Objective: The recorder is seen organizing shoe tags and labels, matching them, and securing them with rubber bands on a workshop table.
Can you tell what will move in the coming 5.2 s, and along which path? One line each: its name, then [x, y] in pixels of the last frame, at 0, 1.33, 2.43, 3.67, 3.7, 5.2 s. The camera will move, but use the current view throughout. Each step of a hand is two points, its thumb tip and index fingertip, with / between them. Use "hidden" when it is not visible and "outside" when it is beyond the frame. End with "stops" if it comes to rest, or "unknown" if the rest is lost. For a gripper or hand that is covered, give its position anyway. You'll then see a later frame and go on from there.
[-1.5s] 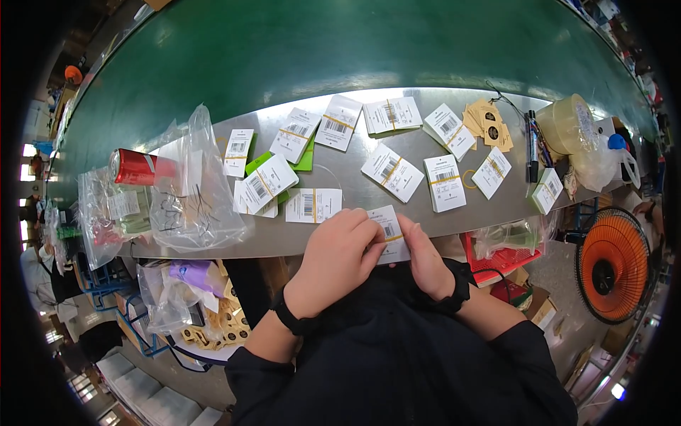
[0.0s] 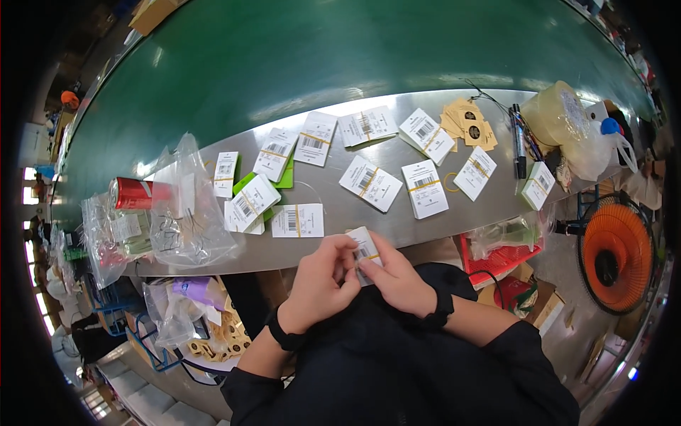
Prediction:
white barcode tag stack: [364, 253] [409, 245] [402, 261] [401, 305] [400, 300] [400, 264]
white barcode tag bundle: [370, 183] [381, 186] [402, 232] [378, 271] [378, 265] hidden
yellow rubber band: [367, 259] [303, 168] stops
yellow rubber band: [370, 182] hidden hidden [374, 251] [375, 241] hidden
left hand: [353, 271]/[351, 253] [384, 196]/[371, 163] [384, 262]/[382, 252] [360, 259]/[356, 261] [363, 253]/[358, 255] [371, 173]/[366, 160]
right hand: [362, 260]/[352, 231] [409, 250]/[397, 225] [400, 255]/[392, 225] [412, 289]/[371, 292] [410, 285]/[369, 286] [408, 247]/[380, 232]

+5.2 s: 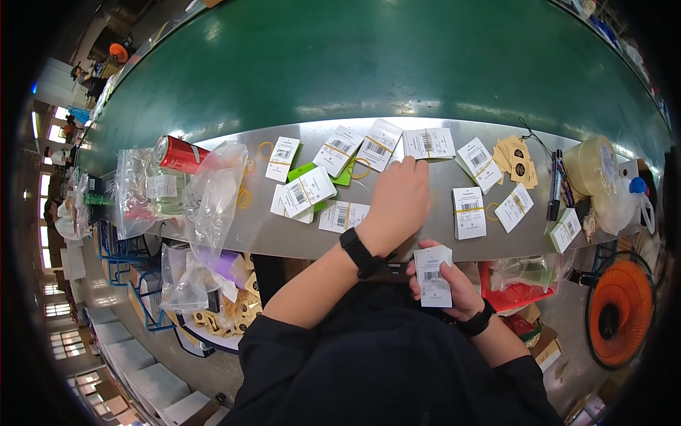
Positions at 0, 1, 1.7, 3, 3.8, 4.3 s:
white barcode tag stack: [433, 277] [425, 258] [433, 269] [468, 245] [462, 247] [460, 250]
white barcode tag bundle: [282, 159] [280, 146] [437, 244] hidden hidden hidden
banded white tag bundle: [306, 191] [306, 191] [306, 191] [278, 168] [258, 167] [258, 167]
banded white tag bundle: [287, 209] [287, 209] [287, 209] [287, 209] [279, 205] [271, 210]
green-backed tag bundle: [300, 173] [300, 173] [300, 173] [300, 173] [300, 173] [284, 167]
left hand: [423, 187]/[421, 174] [283, 157]/[268, 147] [416, 274]/[421, 268] [291, 177]/[274, 160] [287, 224]/[273, 197] [279, 180]/[280, 165]
right hand: [445, 262]/[420, 243] [422, 251]/[412, 223] [436, 250]/[437, 221] [493, 223]/[466, 207] [486, 224]/[459, 209] [481, 228]/[455, 214]

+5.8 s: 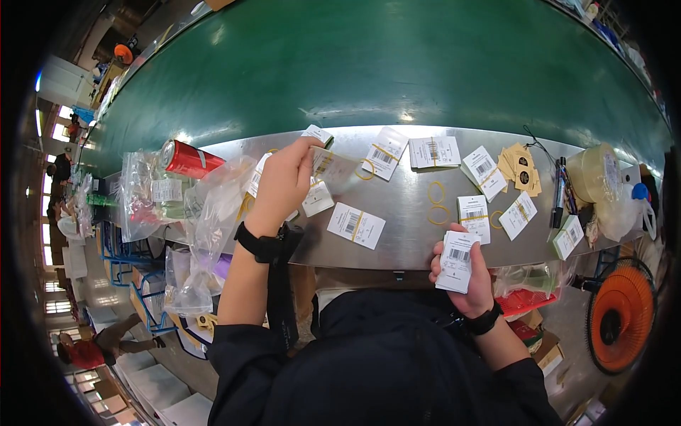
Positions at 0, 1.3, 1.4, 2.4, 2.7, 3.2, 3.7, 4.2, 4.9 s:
white barcode tag stack: [456, 262] [430, 239] [423, 235] [433, 249] [499, 218] [476, 237] [436, 265] [453, 254] [432, 230]
green-backed tag bundle: [332, 166] [346, 177] stops
left hand: [314, 154]/[319, 146] [435, 262]/[438, 226] [435, 259]/[435, 223] [410, 251]/[420, 228] [432, 202]/[426, 190] [441, 210]/[434, 207] [435, 261]/[436, 243] [432, 290]/[443, 262] [449, 320]/[471, 307]
right hand: [477, 240]/[451, 226] [432, 258]/[433, 242] [433, 248]/[434, 231] [435, 258]/[444, 241] [508, 233]/[516, 215] [492, 239]/[486, 222] [453, 259]/[445, 246] [446, 251]/[448, 237] [445, 230]/[434, 218]

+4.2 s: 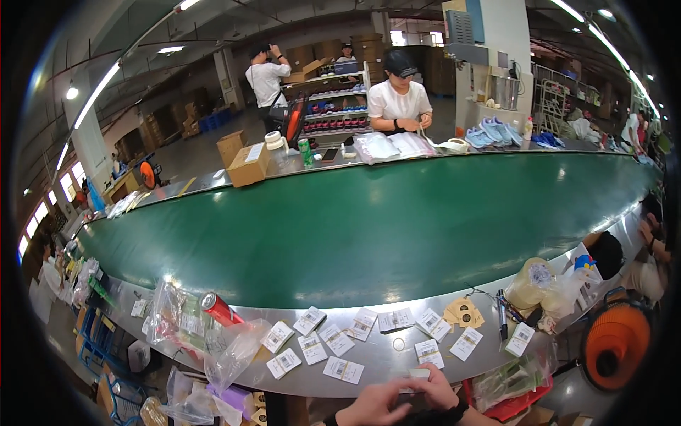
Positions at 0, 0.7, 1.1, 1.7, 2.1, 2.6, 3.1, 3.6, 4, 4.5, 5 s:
white barcode tag stack: [418, 378] [397, 364] [416, 352] [395, 392] [384, 392] [384, 394] [377, 395] [364, 395] [365, 397] [363, 394] [356, 404]
yellow rubber band: hidden hidden [415, 354] [397, 378] [385, 392] [387, 394] [380, 395] hidden hidden hidden hidden
left hand: [403, 400]/[408, 382] [416, 412]/[428, 397] [390, 387]/[381, 353] [385, 390]/[387, 378] [400, 408]/[375, 367] [395, 413]/[370, 366] [393, 409]/[374, 375] [377, 404]/[359, 376] [364, 401]/[364, 377] [372, 403]/[354, 371] [362, 404]/[351, 379]
right hand: [414, 380]/[415, 371] [412, 367]/[403, 361] [426, 360]/[429, 348] [398, 399]/[394, 387] [394, 388]/[381, 379] [393, 392]/[381, 382] [390, 390]/[374, 383] [373, 402]/[365, 380] [370, 415]/[379, 376] [368, 415]/[379, 373] [367, 414]/[367, 382]

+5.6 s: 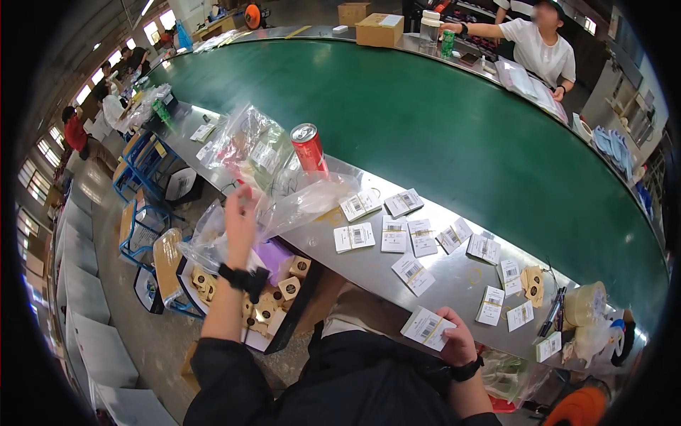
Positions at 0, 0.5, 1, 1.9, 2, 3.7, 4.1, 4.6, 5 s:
white barcode tag stack: [428, 328] [422, 328] [438, 326] [440, 267] [438, 263] [397, 257] [346, 272] [290, 241] [254, 232]
large clear plastic bag: [301, 202] [303, 207] [333, 176] [482, 248] [477, 249] [431, 295] [395, 305] [332, 262] [295, 229]
yellow rubber band: [432, 331] [426, 330] [446, 327] hidden hidden hidden hidden hidden hidden
left hand: [252, 206]/[246, 188] [259, 214]/[256, 201] [290, 198]/[291, 190] [459, 325]/[463, 324] [463, 330]/[467, 329] [384, 252]/[385, 231] [346, 273]/[353, 263] [283, 238]/[292, 231] [249, 221]/[253, 216]
right hand: [444, 333]/[436, 319] [440, 329]/[429, 318] [446, 334]/[448, 312] [438, 278]/[445, 251] [444, 273]/[450, 245] [399, 274]/[409, 246] [354, 303]/[353, 272] [314, 293]/[303, 269] [317, 318]/[306, 286]

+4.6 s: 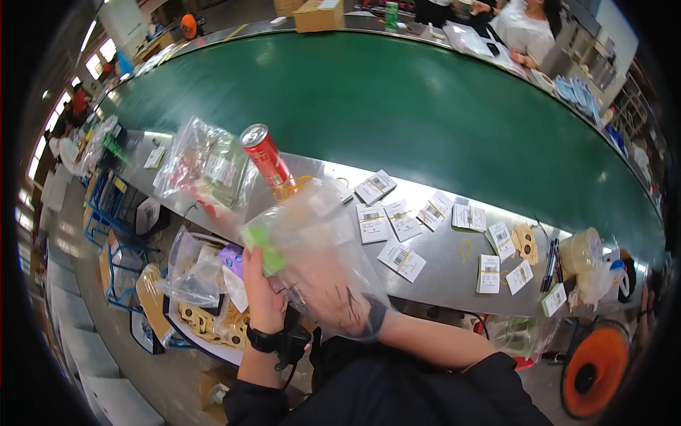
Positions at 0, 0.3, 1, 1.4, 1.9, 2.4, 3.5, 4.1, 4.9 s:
white barcode tag stack: [264, 248] [225, 246] [209, 198] [275, 215] stops
banded white tag bundle: [402, 260] [402, 260] [402, 260] [402, 260] [394, 271] [412, 301] [453, 294] [490, 292] [517, 274]
large clear plastic bag: [314, 261] [267, 232] [243, 215] [275, 215] stops
left hand: [257, 247]/[264, 236] [217, 235]/[221, 229] [215, 217]/[209, 213] [249, 252]/[212, 232] [369, 275]/[357, 248] [411, 291]/[419, 273] [440, 310]/[442, 302] [449, 346]/[450, 341] [447, 254]/[456, 238]
right hand: [303, 298]/[285, 276] [313, 324]/[292, 293] [409, 296]/[402, 280] [423, 294]/[425, 273] [396, 293]/[407, 266] [411, 301]/[411, 286] [461, 295]/[445, 279] [506, 286]/[500, 268] [505, 289]/[533, 259]

